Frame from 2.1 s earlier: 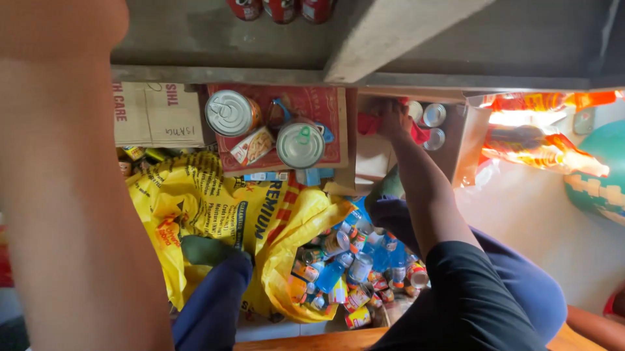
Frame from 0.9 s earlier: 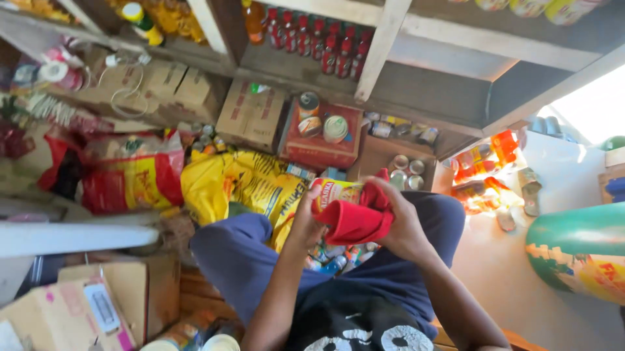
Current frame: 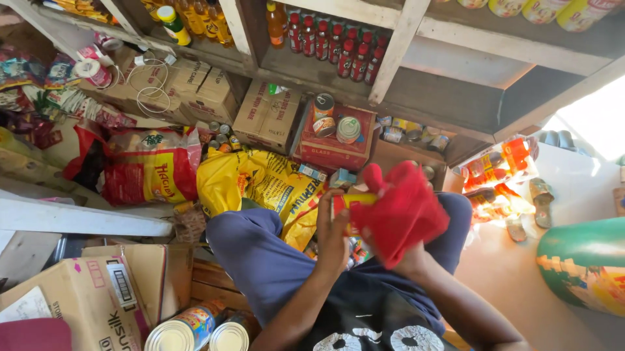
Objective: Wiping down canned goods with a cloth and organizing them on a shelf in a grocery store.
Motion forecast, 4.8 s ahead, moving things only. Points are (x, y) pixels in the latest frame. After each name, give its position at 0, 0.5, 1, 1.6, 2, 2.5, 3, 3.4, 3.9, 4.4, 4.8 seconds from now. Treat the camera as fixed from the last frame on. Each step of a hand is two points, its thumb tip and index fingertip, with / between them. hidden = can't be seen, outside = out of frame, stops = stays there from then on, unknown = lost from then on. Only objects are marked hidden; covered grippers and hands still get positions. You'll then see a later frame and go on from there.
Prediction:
red cloth: (401, 214) (392, 212) (367, 241) (377, 180) (400, 200) (400, 208) (420, 231) (376, 246) (407, 198) (399, 215) (428, 199)
yellow and red Alaska milk can: (355, 211) (369, 256) (343, 205) (365, 229) (347, 212) (348, 207) (355, 207) (353, 203) (345, 195) (356, 212) (378, 236)
left hand: (360, 224)/(345, 196) (373, 265)/(358, 222) (341, 200)/(338, 186) (367, 239)/(354, 200) (319, 198)/(322, 180) (317, 195)/(322, 178) (334, 199)/(332, 179) (375, 204)/(339, 160) (340, 194)/(343, 181) (337, 198)/(346, 192) (379, 250)/(382, 233)
right hand: (376, 222)/(379, 197) (376, 221)/(366, 202) (359, 236)/(362, 207) (368, 187)/(362, 181) (392, 218)/(393, 201) (382, 220)/(389, 207) (390, 249)/(402, 227) (364, 231)/(366, 180) (397, 197)/(401, 184) (364, 227)/(366, 203) (409, 224)/(393, 206)

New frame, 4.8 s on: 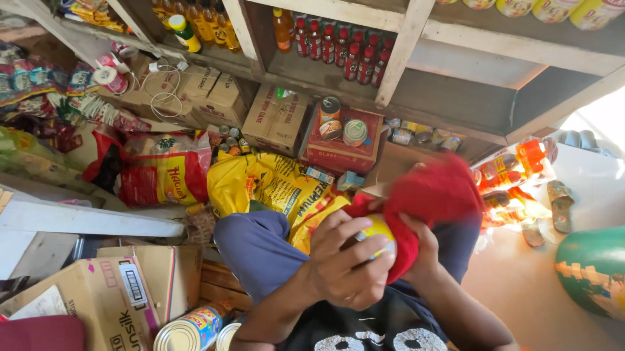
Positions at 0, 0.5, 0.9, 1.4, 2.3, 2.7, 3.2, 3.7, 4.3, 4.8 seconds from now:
red cloth: (426, 202) (371, 257) (393, 229) (392, 220) (397, 234) (390, 194) (377, 189) (386, 180) (365, 218) (373, 208)
yellow and red Alaska milk can: (371, 239) (361, 221) (375, 259) (356, 240) (346, 212) (335, 213) (341, 202) (363, 204) (344, 210) (341, 217)
left hand: (373, 253)/(375, 236) (356, 212)/(356, 202) (365, 227)/(366, 217) (349, 195)/(351, 189) (319, 184)/(322, 184) (310, 188)/(315, 189) (312, 182)/(316, 183) (347, 203)/(346, 188) (324, 201)/(326, 191) (316, 201)/(327, 189)
right hand: (407, 228)/(391, 209) (366, 241)/(375, 193) (373, 231)/(372, 207) (359, 236)/(355, 206) (363, 233)/(366, 193) (374, 198)/(385, 178) (365, 232)/(366, 205) (396, 195)/(382, 172) (362, 241)/(366, 210) (367, 239)/(385, 211)

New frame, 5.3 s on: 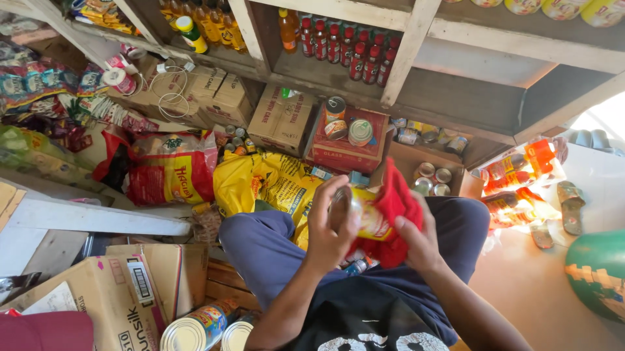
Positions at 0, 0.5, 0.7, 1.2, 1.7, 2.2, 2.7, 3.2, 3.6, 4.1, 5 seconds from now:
red cloth: (394, 213) (400, 251) (400, 218) (385, 204) (380, 195) (373, 249) (390, 199) (391, 189) (390, 211) (381, 199) (378, 225)
yellow and red Alaska milk can: (363, 214) (377, 253) (362, 211) (362, 233) (348, 212) (364, 211) (359, 215) (369, 224) (359, 218) (361, 228) (350, 211)
left hand: (362, 226)/(358, 197) (375, 254)/(373, 229) (373, 231)/(364, 200) (382, 237)/(367, 209) (364, 212)/(349, 189) (371, 198)/(353, 176) (356, 196)/(349, 180) (362, 199)/(360, 184) (352, 196)/(343, 181) (349, 197)/(359, 197) (346, 197)/(345, 188)
right hand: (398, 219)/(391, 195) (401, 238)/(382, 206) (397, 224)/(380, 199) (380, 215)/(374, 190) (375, 215)/(371, 194) (387, 209)/(368, 204) (381, 203)/(386, 194) (386, 205)/(394, 199) (378, 220)/(386, 213) (374, 212)/(382, 206) (369, 231)/(378, 224)

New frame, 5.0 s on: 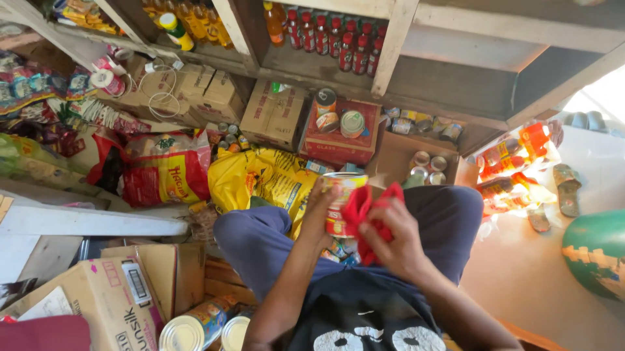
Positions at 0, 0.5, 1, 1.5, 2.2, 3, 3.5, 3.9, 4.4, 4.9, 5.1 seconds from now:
red cloth: (371, 216) (372, 226) (369, 225) (372, 227) (400, 194) (384, 193) (391, 197) (387, 193) (384, 201) (385, 194) (388, 208)
yellow and red Alaska milk can: (344, 204) (347, 203) (347, 195) (348, 203) (366, 201) (350, 197) (347, 205) (353, 216) (365, 224) (366, 227) (355, 218)
left hand: (339, 189)/(338, 181) (336, 192)/(336, 181) (338, 191)/(339, 178) (329, 191)/(345, 179) (360, 205)/(359, 180) (346, 199)/(354, 177) (356, 224)/(348, 191) (368, 239)/(353, 191) (373, 247)/(362, 193) (372, 252)/(364, 200) (368, 244)/(355, 193)
right hand: (362, 223)/(371, 215) (364, 225)/(373, 219) (364, 226)/(374, 220) (369, 227)/(379, 222) (383, 210)/(394, 205) (373, 204)/(384, 198) (389, 209)/(395, 198) (379, 207)/(376, 196) (375, 210)/(380, 193) (374, 208)/(379, 184) (379, 218)/(377, 191)

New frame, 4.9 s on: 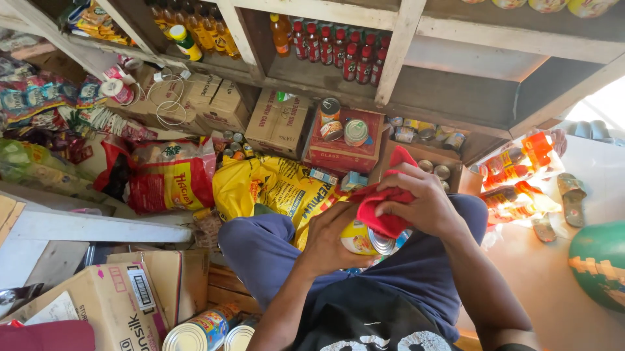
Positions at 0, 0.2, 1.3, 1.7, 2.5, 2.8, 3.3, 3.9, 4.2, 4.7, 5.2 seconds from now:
red cloth: (389, 202) (391, 216) (385, 231) (385, 215) (386, 227) (382, 249) (395, 247) (400, 234) (413, 239) (401, 230) (403, 227)
yellow and red Alaska milk can: (369, 235) (358, 226) (368, 202) (356, 228) (360, 235) (361, 250) (358, 240) (368, 239) (379, 260) (367, 235) (364, 218)
left hand: (375, 260)/(367, 208) (371, 251)/(359, 201) (385, 224)/(357, 176) (332, 200)/(344, 199) (332, 211)/(340, 201) (355, 242)/(354, 224) (345, 222)/(346, 211) (357, 225)/(356, 203) (379, 262)/(376, 240) (361, 219)/(355, 195) (374, 233)/(366, 196)
right hand: (377, 216)/(382, 192) (383, 226)/(381, 199) (407, 188)/(379, 179) (363, 258)/(380, 216) (356, 268)/(375, 243) (392, 214)/(371, 195) (377, 259)/(388, 216) (381, 262)/(401, 216) (408, 235)/(393, 201) (368, 254)/(389, 214) (405, 214)/(389, 192)

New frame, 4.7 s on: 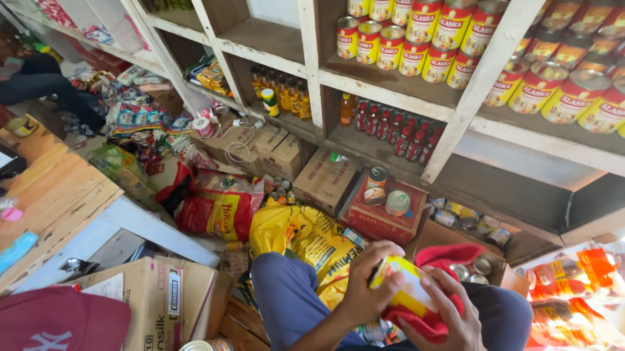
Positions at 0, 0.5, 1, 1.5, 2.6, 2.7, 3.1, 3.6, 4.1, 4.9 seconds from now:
red cloth: (436, 292) (437, 297) (440, 296) (424, 296) (432, 238) (437, 230) (425, 206) (413, 147) (416, 64) (422, 2)
yellow and red Alaska milk can: (403, 288) (404, 269) (402, 276) (404, 271) (414, 211) (412, 208) (390, 180) (399, 120) (413, 34) (416, 22)
left hand: (400, 270)/(398, 248) (412, 285)/(409, 249) (397, 263)/(393, 241) (385, 259)/(384, 237) (386, 221)/(378, 208) (393, 224)/(377, 193) (374, 190)/(373, 177) (382, 128)/(384, 122) (407, 51)/(397, 42) (413, 52)/(411, 27)
right hand: (400, 312)/(427, 273) (441, 284)/(427, 261) (431, 282)/(427, 261) (428, 296)/(442, 255) (422, 237)/(448, 197) (431, 229)/(447, 190) (428, 201)/(446, 169) (399, 134)/(423, 110) (405, 51)/(420, 22) (419, 25)/outside

